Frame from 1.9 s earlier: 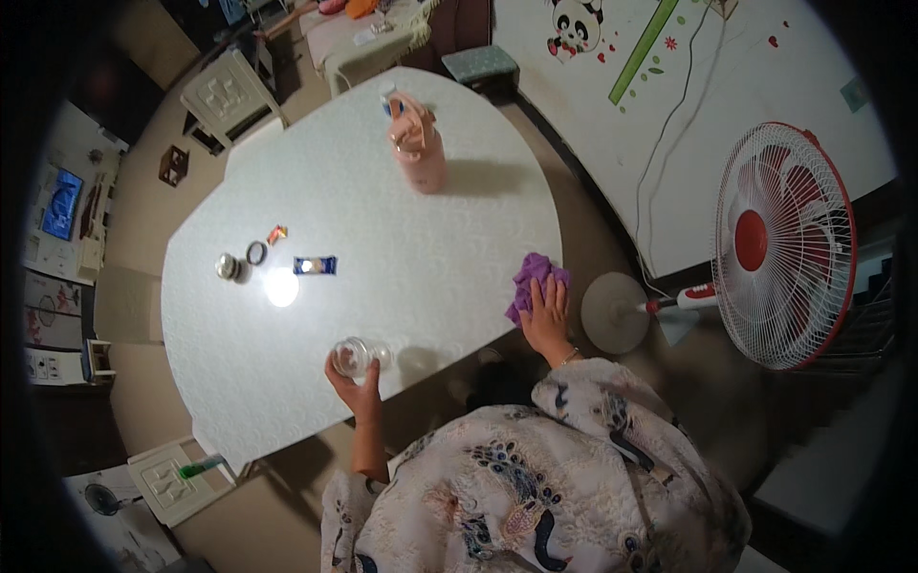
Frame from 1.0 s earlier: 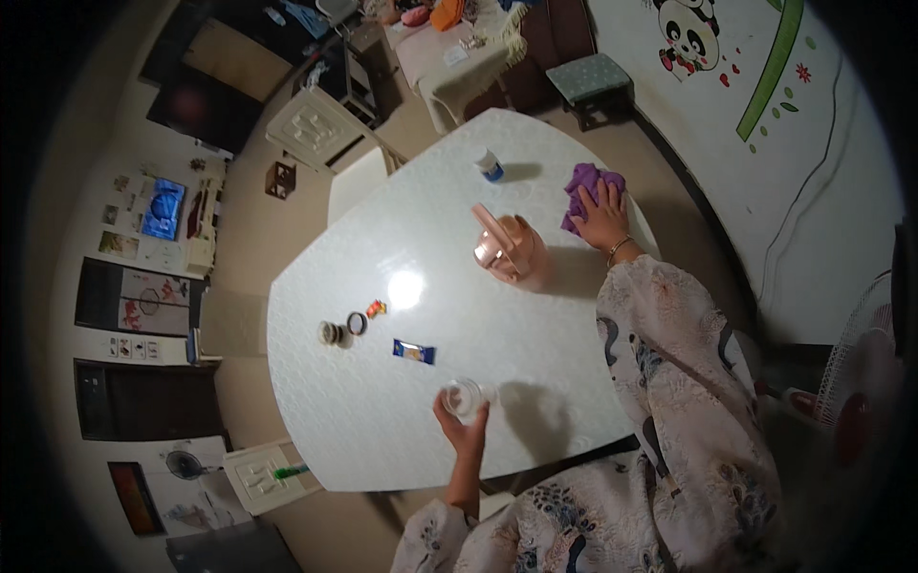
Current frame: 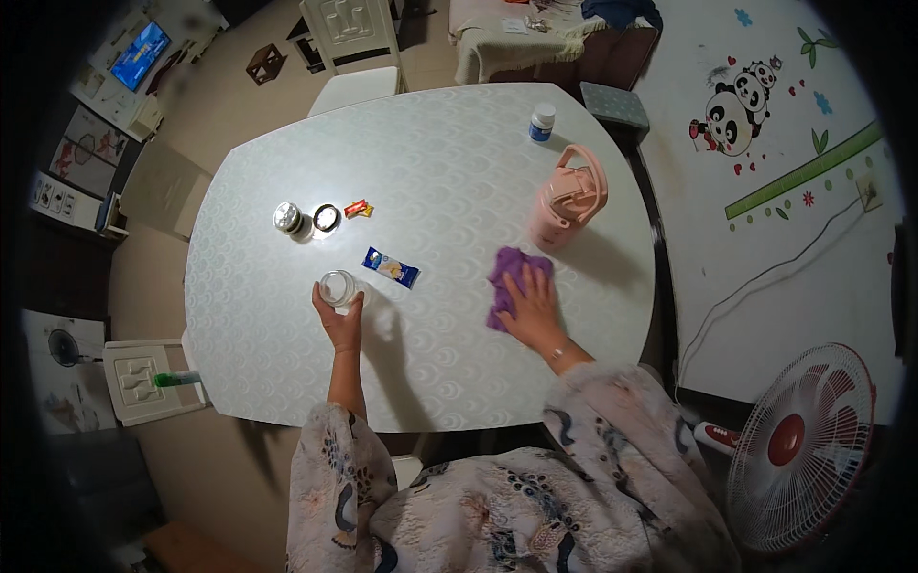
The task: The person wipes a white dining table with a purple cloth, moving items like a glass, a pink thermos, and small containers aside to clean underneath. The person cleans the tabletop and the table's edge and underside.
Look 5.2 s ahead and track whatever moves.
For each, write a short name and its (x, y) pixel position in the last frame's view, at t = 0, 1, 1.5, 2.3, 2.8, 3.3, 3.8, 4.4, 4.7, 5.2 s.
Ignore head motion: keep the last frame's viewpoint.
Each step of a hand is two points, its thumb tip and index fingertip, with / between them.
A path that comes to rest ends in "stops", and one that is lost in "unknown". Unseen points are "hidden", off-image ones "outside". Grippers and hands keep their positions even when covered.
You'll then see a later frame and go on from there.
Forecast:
purple cloth: (518, 282) (610, 322) (610, 301) (466, 183) (603, 189) (527, 281) (529, 295) (618, 242) (598, 263) (560, 191)
pink thermos with handle: (568, 202) (562, 186) (446, 190) (379, 193) (380, 196) (383, 215) (390, 211) (409, 201) (421, 203) (417, 215)
left hand: (359, 295)/(317, 283) (590, 201)/(576, 194) (433, 178)/(432, 177) (358, 198)/(358, 203) (355, 196)/(354, 205) (356, 220)/(360, 228) (364, 216)/(361, 210) (390, 196)/(396, 205) (392, 205)/(398, 211) (384, 223)/(388, 233)
right hand: (504, 315)/(511, 274) (590, 345)/(611, 315) (590, 325)/(609, 294) (455, 210)/(455, 178) (584, 206)/(597, 182) (535, 308)/(531, 273) (527, 323)/(531, 286) (599, 261)/(620, 236) (578, 286)/(596, 253) (542, 212)/(555, 183)

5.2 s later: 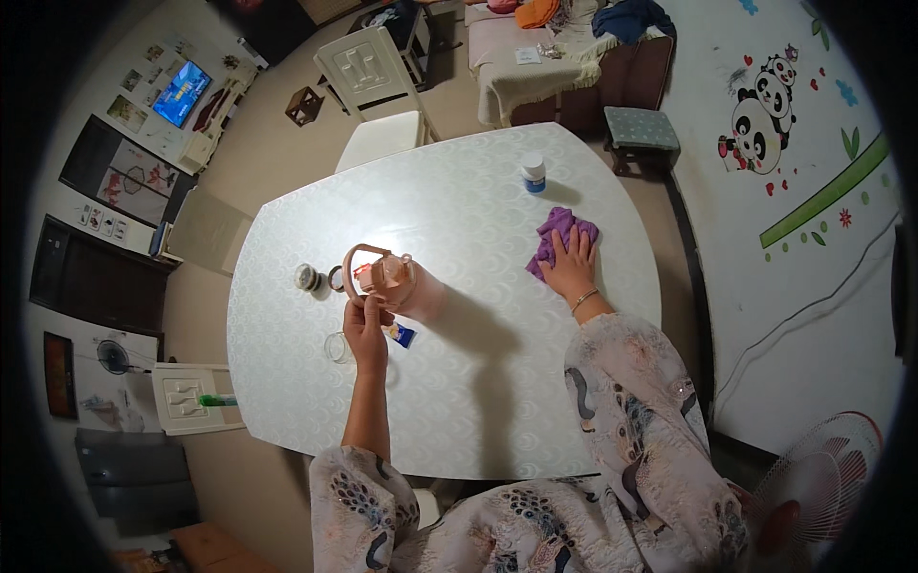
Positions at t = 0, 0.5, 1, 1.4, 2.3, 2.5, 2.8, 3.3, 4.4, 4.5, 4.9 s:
purple cloth: (562, 239) (612, 267) (615, 258) (574, 214) (621, 301) (606, 358) (611, 364) (452, 401) (332, 366) (329, 355) (330, 347)
white pill bottle with blue label: (534, 173) (534, 173) (533, 170) (479, 279) (473, 275) (473, 275) (473, 275) (473, 275) (570, 241) (572, 241) (553, 244)
left hand: (367, 295)/(373, 303) (445, 317)/(435, 308) (549, 185)/(524, 165) (493, 289)/(473, 267) (481, 360)/(451, 326) (488, 383)/(464, 350) (602, 397)/(613, 356) (472, 419)/(459, 390) (347, 368)/(326, 353) (345, 361)/(324, 345) (347, 353)/(327, 335)
right hand: (543, 264)/(557, 231) (594, 295)/(606, 262) (597, 281)/(616, 250) (555, 238)/(569, 206) (599, 329)/(615, 298) (589, 379)/(606, 347) (666, 378)/(682, 355) (624, 373)/(636, 352) (558, 249)/(586, 228) (559, 254)/(591, 233) (403, 296)/(441, 240)

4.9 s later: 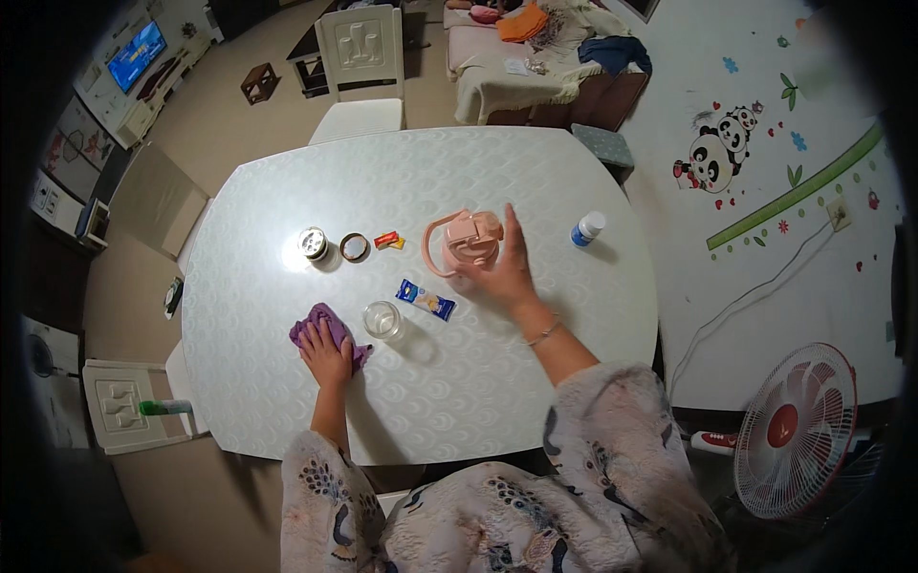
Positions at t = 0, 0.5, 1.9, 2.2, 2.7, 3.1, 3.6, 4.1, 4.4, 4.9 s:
purple cloth: (326, 334) (328, 333) (341, 346) (340, 346) (343, 336) (345, 328) (488, 283) (295, 336) (281, 337) (285, 325)
clear empty glass jar: (383, 321) (383, 321) (407, 331) (543, 305) (550, 284) stops
pink thermos with handle: (470, 244) (481, 246) (604, 264) stops
blue snack packet: (426, 299) (426, 299) (426, 299) (426, 299) (424, 300) (479, 267) (553, 324) (473, 318) (487, 313) (487, 313)
red and yellow candy packets: (389, 241) (389, 241) (389, 241) (389, 241) (389, 241) (389, 241) (389, 241) (389, 241) (389, 241) (440, 247)
left hand: (346, 340)/(322, 319) (350, 342)/(324, 321) (367, 365)/(348, 333) (364, 365)/(345, 334) unknown
right hand: (467, 264)/(518, 211) (467, 255)/(512, 211) (402, 345)/(425, 309) (521, 309)/(562, 295) (437, 327)/(447, 303) (470, 284)/(486, 277) (545, 336)/(553, 326) (481, 326)/(483, 315) (436, 271)/(436, 264) (452, 255)/(459, 252)

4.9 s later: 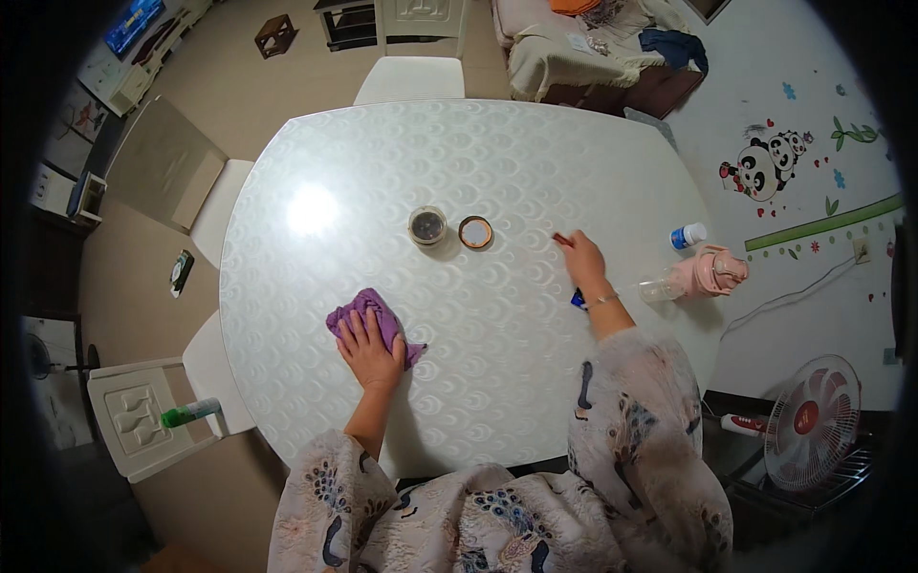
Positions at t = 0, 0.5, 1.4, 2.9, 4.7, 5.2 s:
purple cloth: (369, 322) (369, 322) (369, 324) (403, 229) (317, 208) (306, 325)
red and yellow candy packets: (561, 239) (609, 270) stops
small glass jar with dark contents: (427, 226) (427, 226) (422, 226) (553, 283) stops
left hand: (398, 337)/(368, 309) (399, 338)/(370, 309) (398, 340)/(369, 311) (421, 246)/(407, 214) (334, 224)/(322, 196) (326, 347)/(314, 311)
right hand: (563, 245)/(569, 243) (490, 256)/(513, 221) (409, 251)/(428, 189) (561, 335)/(590, 307) (488, 330)/(516, 299) (492, 324)/(516, 295)

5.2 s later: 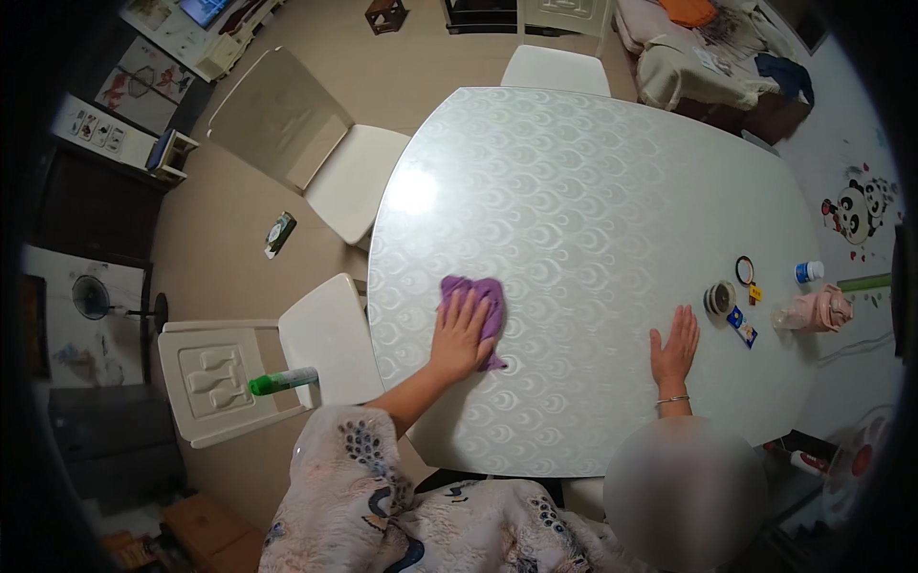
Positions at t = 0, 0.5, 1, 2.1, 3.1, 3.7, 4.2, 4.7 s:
purple cloth: (472, 311) (462, 168) (408, 354) (428, 409) (427, 459) (332, 473) (207, 447) (204, 408)
left hand: (492, 337)/(486, 298) (478, 186)/(466, 159) (427, 369)/(405, 337) (436, 410)/(409, 388) (416, 445)/(439, 447) (320, 475)/(330, 465) (201, 453)/(198, 441) (200, 402)/(197, 392)

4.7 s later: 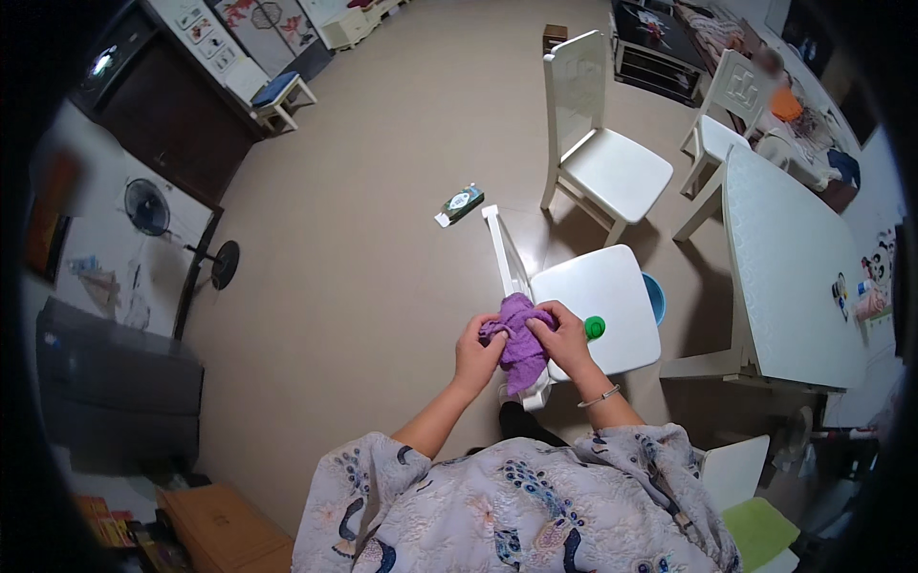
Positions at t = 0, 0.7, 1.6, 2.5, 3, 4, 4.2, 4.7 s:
purple cloth: (521, 337) (510, 243) (529, 108) (574, 57) (586, 51) (590, 51) (589, 52) (633, 72)
left hand: (500, 331)/(494, 316) (497, 233)/(498, 227) (523, 87)/(530, 91) (577, 54)/(585, 51) (587, 50)/(598, 52) (591, 53)/(597, 60) (593, 57)/(595, 64) (641, 80)/(645, 87)
right hand: (529, 321)/(535, 312) (519, 219)/(524, 226) (547, 116)/(550, 120) (560, 63)/(574, 63) (576, 51)/(586, 55) (584, 46)/(598, 50) (584, 45)/(594, 49) (627, 61)/(632, 68)

